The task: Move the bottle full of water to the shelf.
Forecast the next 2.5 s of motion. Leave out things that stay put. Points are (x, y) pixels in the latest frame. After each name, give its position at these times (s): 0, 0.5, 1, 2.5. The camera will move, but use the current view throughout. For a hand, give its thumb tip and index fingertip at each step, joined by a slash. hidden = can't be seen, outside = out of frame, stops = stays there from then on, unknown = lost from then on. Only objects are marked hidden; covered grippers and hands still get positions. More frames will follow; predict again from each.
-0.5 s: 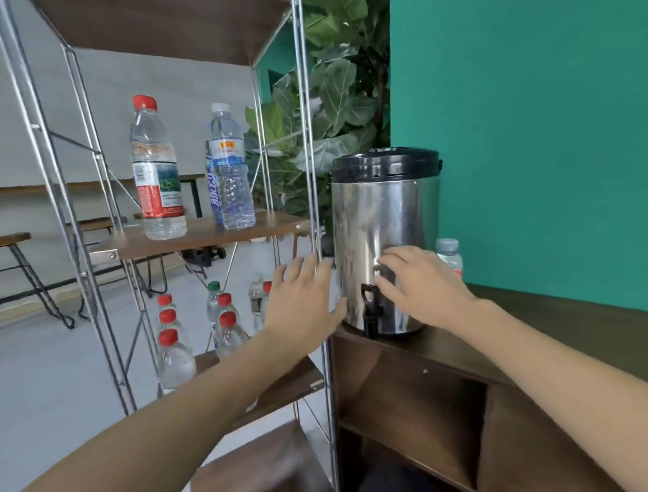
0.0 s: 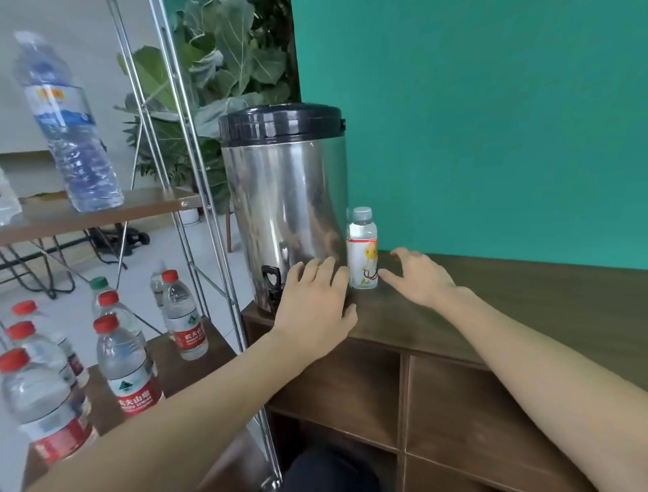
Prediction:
small bottle with gray cap and white-orange label: (362, 250) (363, 247) (372, 279) (179, 347)
left hand: (345, 313)/(334, 281) (340, 316)/(330, 289) (334, 336)/(326, 306) (152, 437)/(140, 426)
right hand: (380, 270)/(395, 254) (354, 258)/(363, 241) (356, 287)/(367, 265) (168, 349)/(198, 322)

